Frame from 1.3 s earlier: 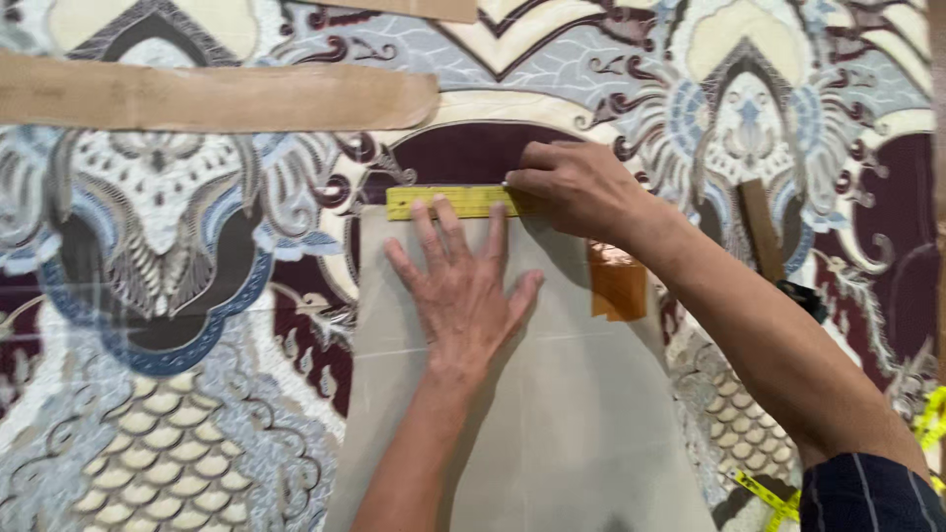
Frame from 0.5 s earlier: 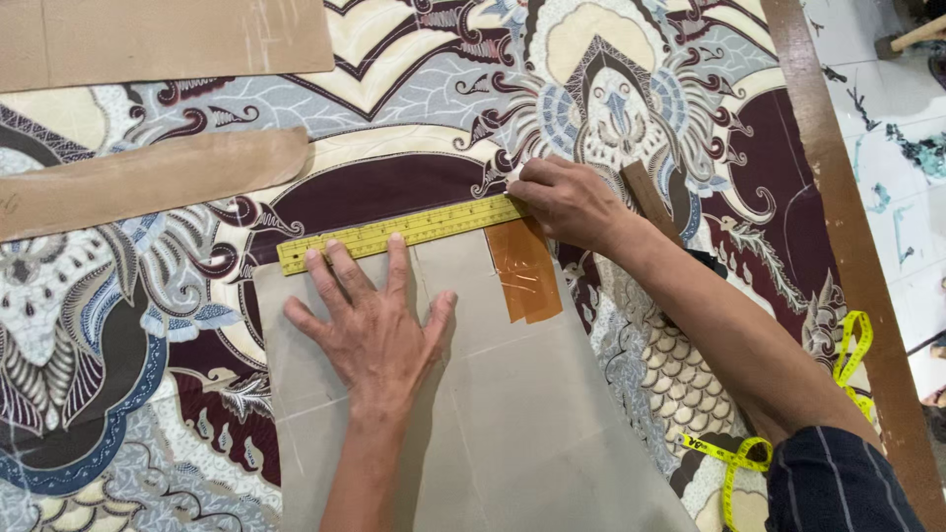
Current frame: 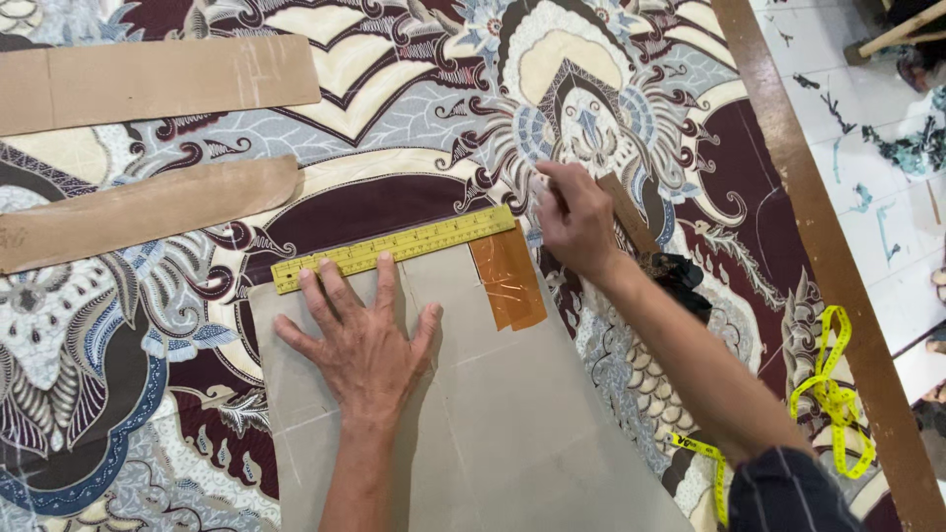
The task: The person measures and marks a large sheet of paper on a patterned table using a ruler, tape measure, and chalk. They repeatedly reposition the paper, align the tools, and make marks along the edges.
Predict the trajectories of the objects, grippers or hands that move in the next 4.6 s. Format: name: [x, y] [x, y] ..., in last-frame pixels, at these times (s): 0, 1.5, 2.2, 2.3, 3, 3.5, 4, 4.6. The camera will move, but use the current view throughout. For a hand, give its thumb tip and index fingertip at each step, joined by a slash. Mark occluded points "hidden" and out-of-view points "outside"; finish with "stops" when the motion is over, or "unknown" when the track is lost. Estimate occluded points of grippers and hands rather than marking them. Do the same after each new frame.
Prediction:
yellow ruler: [393, 247] [355, 255] [357, 257] [359, 261] [446, 228] [407, 262] [611, 120] [609, 118]
white tailor's chalk: [538, 183] hidden hidden [379, 237] hidden hidden hidden hidden
left hand: [432, 308]/[385, 259] [387, 300]/[324, 270] [384, 302]/[321, 269] [382, 304]/[320, 270] [373, 306]/[308, 283] [345, 303]/[318, 292] [309, 288]/[291, 278] [415, 275]/[400, 266]
right hand: [542, 186]/[536, 172] [451, 264]/[431, 238] [431, 246]/[413, 218] [383, 241]/[379, 228] [268, 281]/[259, 275] [391, 287]/[388, 260] [651, 141]/[648, 143] [607, 427]/[608, 412]

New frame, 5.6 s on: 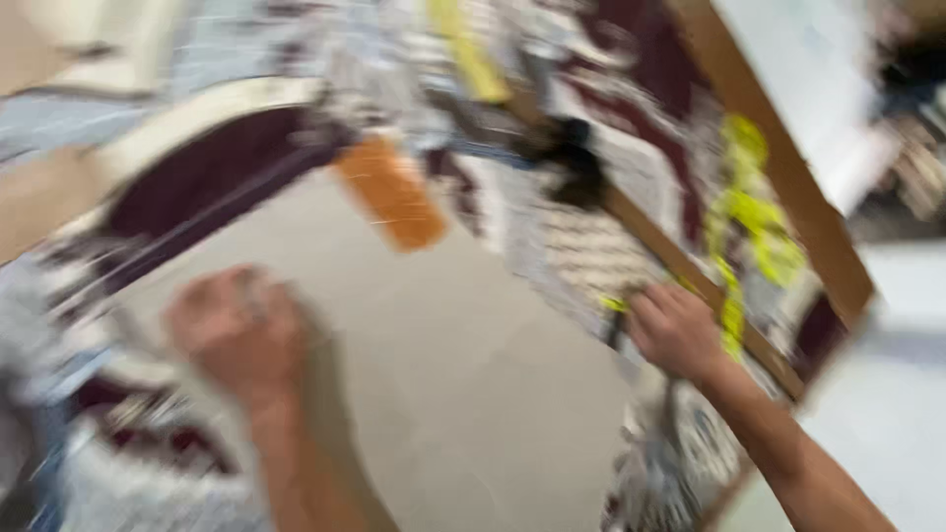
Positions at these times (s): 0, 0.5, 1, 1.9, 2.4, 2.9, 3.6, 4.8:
neon yellow tape measure: [742, 236] [448, 346] [385, 357] [311, 350] [320, 340] [267, 362] [232, 379] [377, 340]
white tailor's chalk: hidden hidden [172, 366] [181, 324] [187, 298] [99, 269] [64, 304] hidden
left hand: [267, 291]/[250, 284] [163, 344]/[181, 345] [116, 348]/[69, 333] [120, 347]/[70, 316] [124, 350]/[76, 319] [123, 347]/[74, 319] [115, 351]/[64, 317] [125, 321]/[75, 290]
right hand: [625, 313]/[628, 304] [250, 382]/[268, 377] [133, 387]/[153, 362] [139, 400]/[124, 378] [183, 311]/[155, 278] [99, 282]/[88, 264] [86, 297]/[53, 289] [240, 363]/[220, 340]

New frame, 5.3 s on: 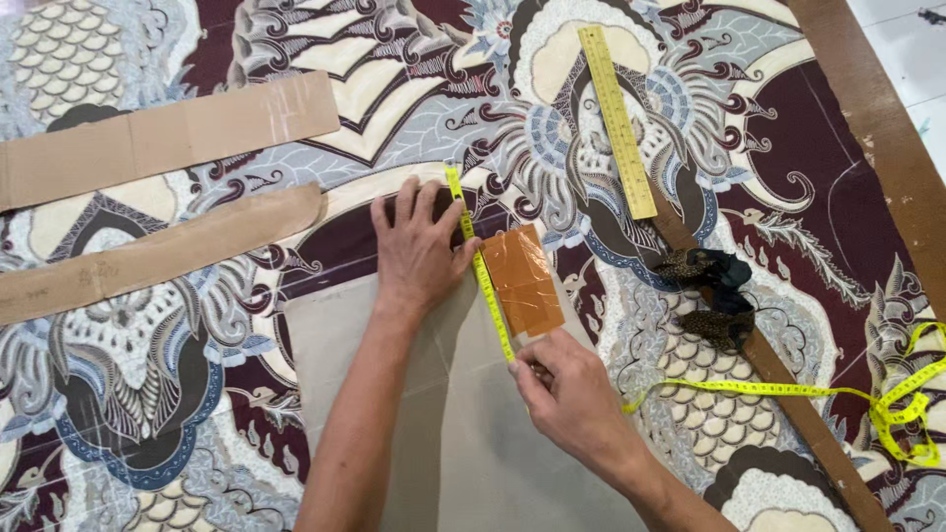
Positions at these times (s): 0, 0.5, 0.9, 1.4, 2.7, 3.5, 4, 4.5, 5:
neon yellow tape measure: [695, 386] [618, 429] [602, 403] [598, 399] [726, 341] [795, 393] stops
white tailor's chalk: hidden [529, 242] [526, 203] hidden hidden [552, 296] [535, 302] [597, 429] outside
large grey paper pattern with orange tape: [473, 421] [473, 421] [473, 421] [473, 421] [473, 421] [473, 421] [473, 421] [473, 421] [463, 445]
left hand: [472, 245]/[453, 206] [474, 246]/[455, 207] [473, 248]/[456, 208] [471, 246]/[456, 206] [313, 391]/[267, 382] [350, 384]/[298, 356] [388, 384]/[324, 333] [374, 459]/[329, 431] outside
right hand: [513, 366]/[517, 364] [537, 215]/[528, 209] [523, 184]/[518, 166] [485, 220]/[475, 209] [787, 306]/[798, 276] [545, 316]/[559, 318] [544, 321]/[556, 324] [610, 359]/[597, 352] outside/[672, 517]

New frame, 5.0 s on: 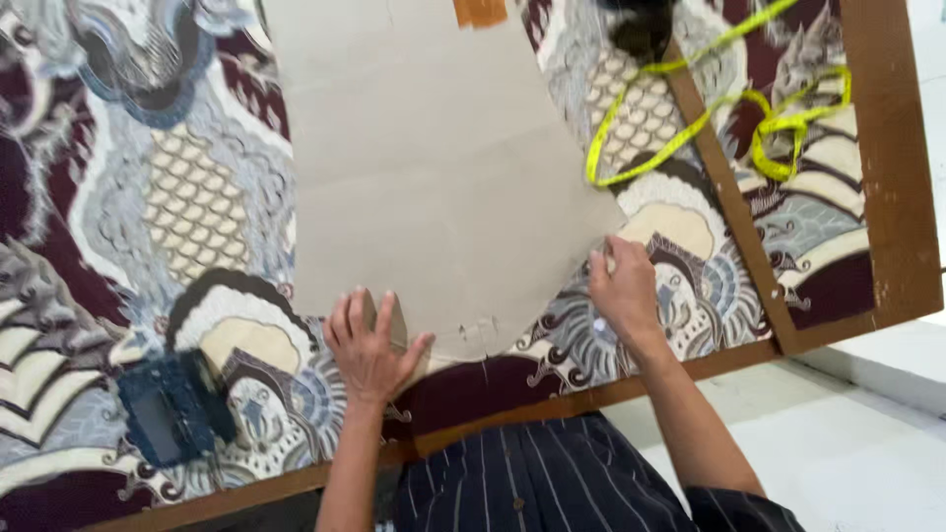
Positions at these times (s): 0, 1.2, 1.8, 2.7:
large grey paper pattern with orange tape: [436, 170] [351, 222] [325, 246] [340, 245]
left hand: [427, 333]/[387, 296] [419, 347]/[378, 310] [402, 333]/[378, 316] [412, 342]/[376, 308]
right hand: [599, 258]/[610, 239] [422, 357]/[417, 324] [404, 361]/[410, 327] [414, 361]/[414, 325]

